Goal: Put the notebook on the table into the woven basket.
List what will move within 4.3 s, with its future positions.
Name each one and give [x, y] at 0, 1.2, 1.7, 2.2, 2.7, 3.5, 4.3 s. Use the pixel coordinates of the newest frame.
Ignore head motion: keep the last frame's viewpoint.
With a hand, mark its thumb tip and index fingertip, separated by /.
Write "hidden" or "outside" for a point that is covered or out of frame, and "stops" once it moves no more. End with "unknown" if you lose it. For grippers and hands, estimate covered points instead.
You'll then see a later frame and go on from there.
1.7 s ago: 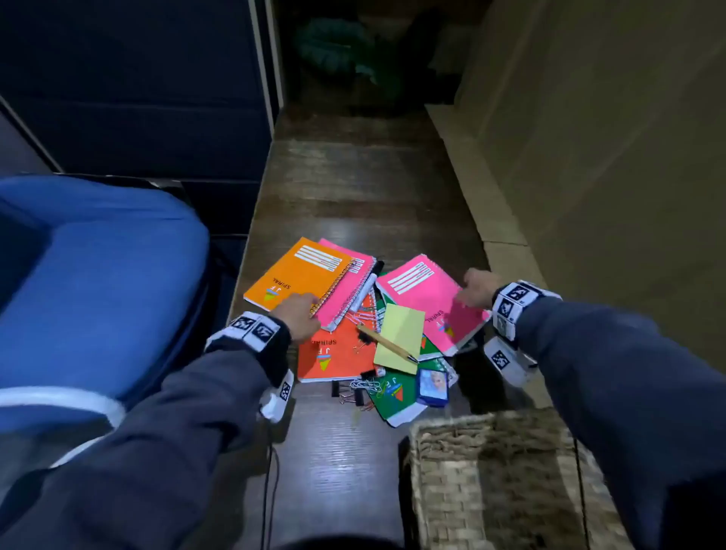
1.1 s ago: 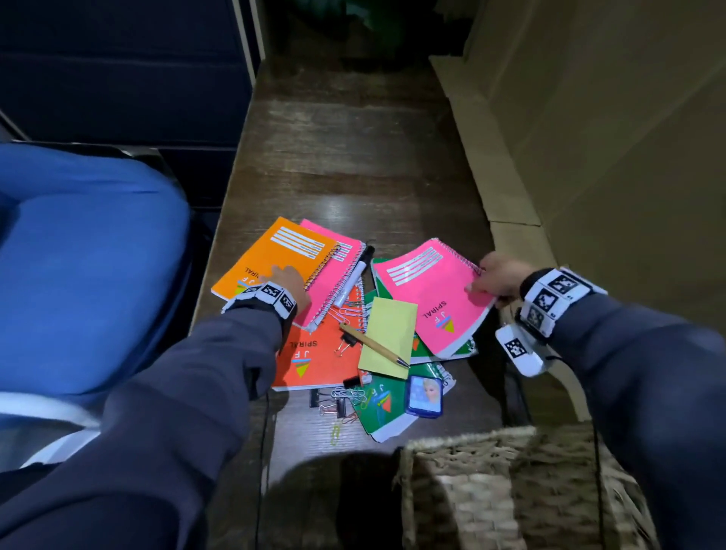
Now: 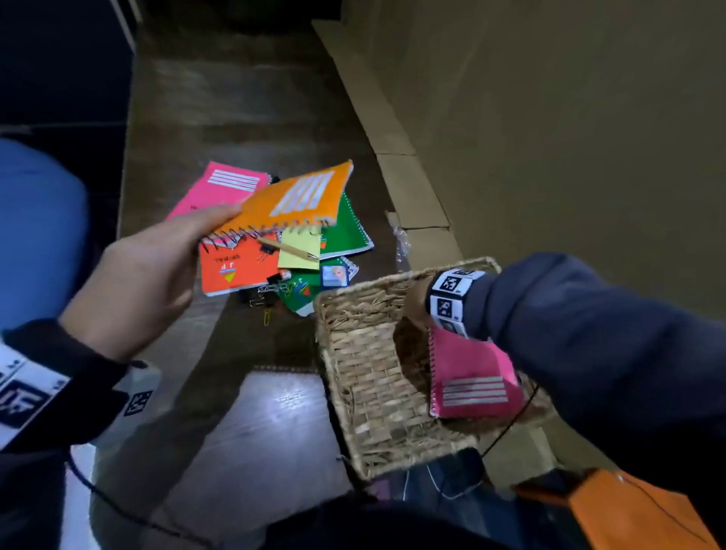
orange spiral notebook: [284, 202] [450, 356] stops
pink spiral notebook: [471, 372] [419, 384] stops
pink spiral notebook: [221, 191] [221, 191] [221, 191] [221, 191] [216, 193] [229, 144] [263, 211]
green spiral notebook: [344, 230] [344, 230] [344, 230] [344, 230] [322, 210] [387, 135] [475, 371]
left hand: [227, 263]/[252, 230] [412, 350]/[449, 362] [349, 266]/[365, 248] [212, 238]/[210, 217] [238, 254]/[230, 215] [207, 169]/[199, 156] [220, 234]/[228, 198]
right hand: [439, 328]/[443, 324] [523, 266]/[509, 258] [425, 213]/[411, 213] [340, 228]/[366, 204] [338, 227]/[368, 214] [422, 120]/[403, 111] [422, 334]/[415, 335]

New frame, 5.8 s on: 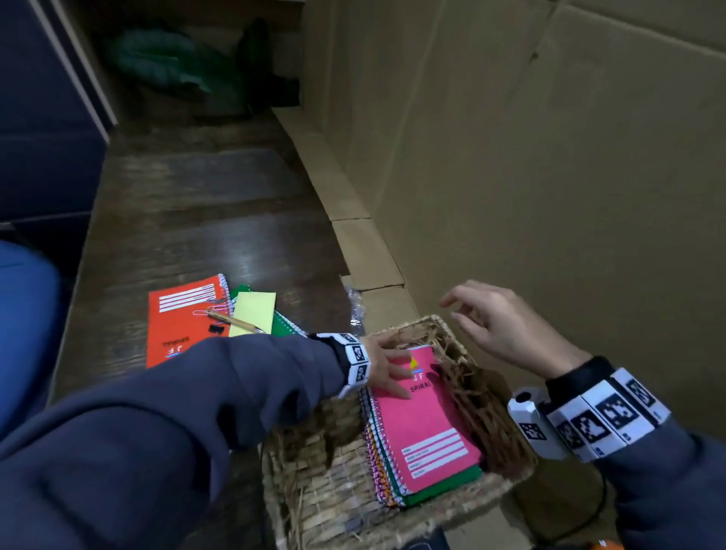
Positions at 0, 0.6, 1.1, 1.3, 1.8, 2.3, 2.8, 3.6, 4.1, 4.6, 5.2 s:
pink spiral notebook: [422, 420] [405, 413] [405, 413] [405, 413] [405, 413] [405, 413] [405, 413] [405, 413] [405, 413] [405, 413] hidden
green spiral notebook: [279, 324] [279, 324] [279, 324] [251, 343] [258, 301] [257, 259] [276, 250] [397, 288] [430, 406] [387, 354] [387, 354]
red-orange spiral notebook: [187, 321] [187, 321] [187, 321] [193, 329] [211, 321] [200, 294] [222, 280] [229, 285] [216, 275] [320, 315] [423, 424]
left hand: [379, 411]/[402, 374] [183, 333]/[206, 311] [174, 295]/[197, 284] [202, 296]/[224, 274] [206, 295]/[224, 265] [212, 261]/[217, 259] [225, 279]/[233, 267] [209, 282]/[213, 270] [141, 253]/[156, 247] [251, 330]/[257, 316] [369, 467]/[350, 470]
right hand: [451, 316]/[442, 310] [291, 284]/[287, 293] [283, 326]/[289, 322] [278, 313]/[284, 309] [284, 287]/[290, 277] [278, 248]/[281, 238] [295, 229]/[300, 222] [427, 226]/[391, 233] [382, 381]/[381, 373] [381, 307]/[362, 272] [428, 377]/[421, 370]

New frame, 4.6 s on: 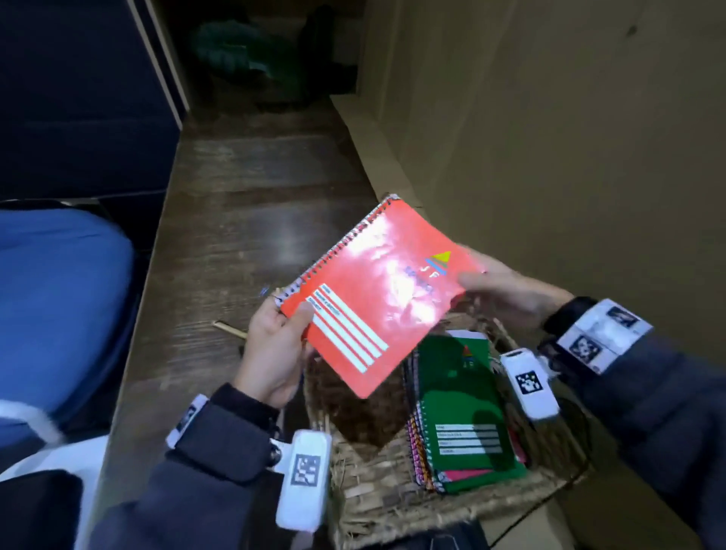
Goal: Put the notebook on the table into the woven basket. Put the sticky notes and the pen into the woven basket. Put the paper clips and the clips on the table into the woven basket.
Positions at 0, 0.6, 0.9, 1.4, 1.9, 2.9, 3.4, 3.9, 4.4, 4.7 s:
red-orange spiral notebook: [380, 295] [470, 416] stops
yellow sticky note pad: [293, 306] [293, 306] [293, 306] [293, 306] [294, 324] [357, 424] [359, 428] stops
wooden pen: [230, 330] [230, 330] [230, 330] [230, 330] [254, 340] [307, 297] [353, 375] [390, 437] stops
left hand: [314, 303]/[321, 291] [415, 448]/[396, 449] [304, 332]/[311, 328] [230, 338]/[239, 330] [239, 343]/[253, 328] [313, 300]/[306, 290] [407, 412]/[404, 409] [396, 362]/[390, 369] [289, 383]/[289, 345] [295, 378]/[300, 348]
right hand: [445, 290]/[424, 257] [477, 370]/[471, 361] [434, 325]/[436, 304] [297, 305]/[259, 302] [285, 298]/[269, 303] [373, 418]/[381, 417] [447, 325]/[466, 340] [420, 326]/[433, 340] [313, 266]/[312, 271] [315, 299]/[310, 304]

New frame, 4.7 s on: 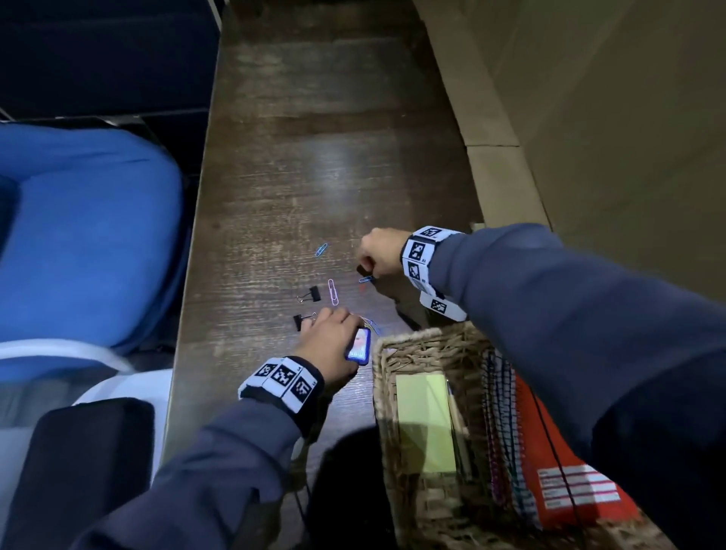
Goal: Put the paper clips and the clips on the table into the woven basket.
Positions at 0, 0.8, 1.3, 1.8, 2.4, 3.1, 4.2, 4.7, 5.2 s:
small blue picture box: [358, 345] [353, 323] [452, 410] [426, 396] stops
blue paper clip: [365, 278] [377, 255] [476, 341] [460, 388] [442, 440] stops
blue paper clip: [321, 248] [321, 248] [321, 248] [321, 248] [321, 248] [315, 249] hidden [439, 435] [439, 435]
black binder clip: [298, 322] [298, 322] [298, 322] [298, 322] [298, 322] [298, 322] [278, 296] [448, 399] [441, 428]
left hand: [356, 361]/[361, 325] [385, 336]/[361, 306] [464, 404]/[453, 388] [446, 363]/[436, 355] [295, 323]/[298, 314] [296, 329]/[291, 310] [289, 303]/[282, 297] [445, 417]/[455, 400] [484, 440]/[473, 422]
right hand: [382, 269]/[376, 274] [391, 256]/[386, 256] [498, 341]/[490, 348] [482, 422]/[475, 425] [418, 355]/[430, 350] [323, 254]/[319, 249] [446, 416]/[442, 428] [460, 416]/[459, 407] [501, 373]/[498, 367]

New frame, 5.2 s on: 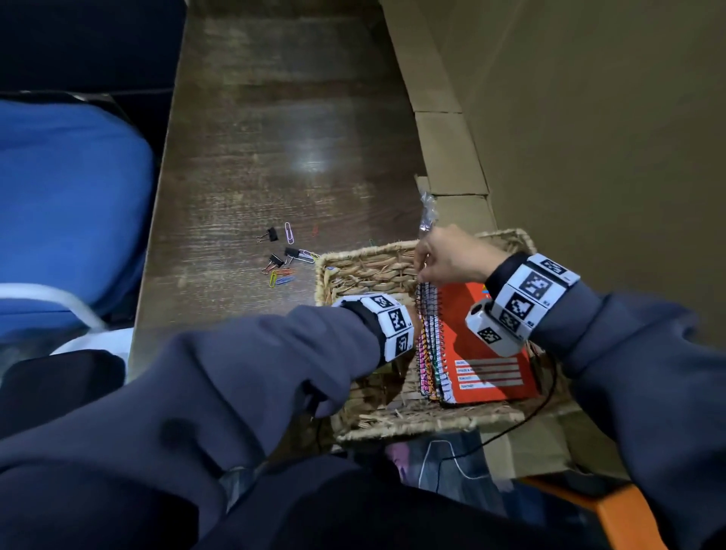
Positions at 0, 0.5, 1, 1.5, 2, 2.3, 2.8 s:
black binder clip: [374, 329] [375, 358] stops
black binder clip: [272, 234] [272, 234] [272, 234] [270, 233] [274, 192] [337, 245] hidden
small red paper clip: [315, 230] [315, 230] [309, 212] [302, 192] hidden hidden hidden
left hand: [411, 337]/[406, 330] [259, 231]/[267, 226] [253, 235]/[255, 227] [278, 242]/[270, 228] [282, 199]/[273, 188] [352, 256]/[339, 242] [404, 334]/[407, 319]
right hand: [421, 275]/[420, 273] [338, 196]/[334, 203] [321, 226]/[315, 224] [313, 199]/[310, 198] [381, 301]/[383, 311] [377, 329]/[374, 327] [418, 268]/[421, 273]

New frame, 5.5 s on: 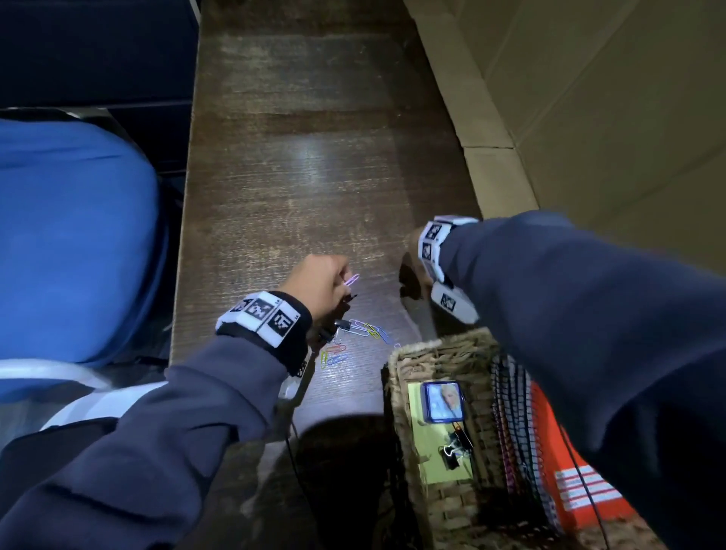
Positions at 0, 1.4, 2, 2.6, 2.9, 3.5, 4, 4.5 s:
black binder clip: [326, 336] [326, 336] [326, 336] [325, 334] [323, 333] [331, 313] hidden hidden
black binder clip: [343, 324] [343, 324] [343, 324] [337, 314] [335, 293] [455, 415] hidden hidden
large pink paper clip: [352, 280] hidden [440, 449] [440, 449] [440, 449] hidden hidden hidden
left hand: [345, 287]/[347, 281] [482, 431]/[466, 423] [302, 355]/[302, 352] [333, 336]/[321, 324] [329, 337]/[319, 327] [344, 318]/[340, 308] [491, 446]/[480, 444] [510, 416]/[497, 398]
right hand: [429, 278]/[427, 267] [514, 383]/[516, 394] [351, 288]/[344, 292] [348, 323]/[335, 314] [352, 300]/[347, 292] [467, 421]/[465, 417] [503, 407]/[502, 397] [537, 384]/[538, 387]

